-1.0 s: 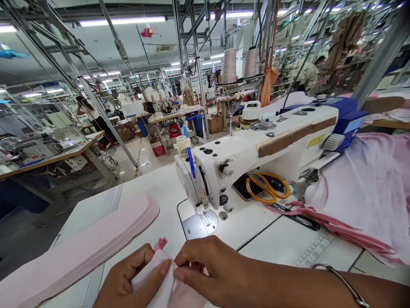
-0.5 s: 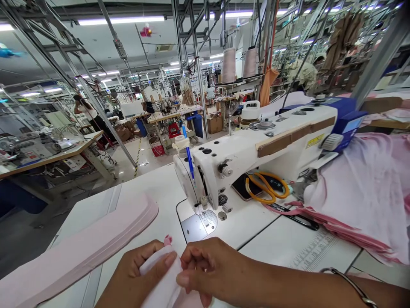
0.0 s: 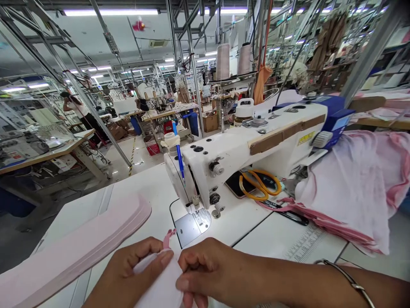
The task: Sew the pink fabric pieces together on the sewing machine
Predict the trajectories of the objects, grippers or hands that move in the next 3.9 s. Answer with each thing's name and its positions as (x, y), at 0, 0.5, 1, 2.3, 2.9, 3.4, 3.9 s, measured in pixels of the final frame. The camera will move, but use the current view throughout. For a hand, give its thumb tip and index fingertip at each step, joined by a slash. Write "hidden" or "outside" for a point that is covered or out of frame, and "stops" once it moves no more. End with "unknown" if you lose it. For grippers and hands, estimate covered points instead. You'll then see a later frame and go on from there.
pale pink fabric piece with dark pink trim: (163, 282) (192, 267) (187, 256) (192, 257) (188, 257) (184, 257) (181, 256)
right hand: (180, 286)/(187, 296) (207, 267)/(213, 280) (203, 253)/(204, 259) (208, 253)/(204, 253) (207, 250)/(202, 246) (206, 250)/(201, 245) (204, 254)/(203, 250)

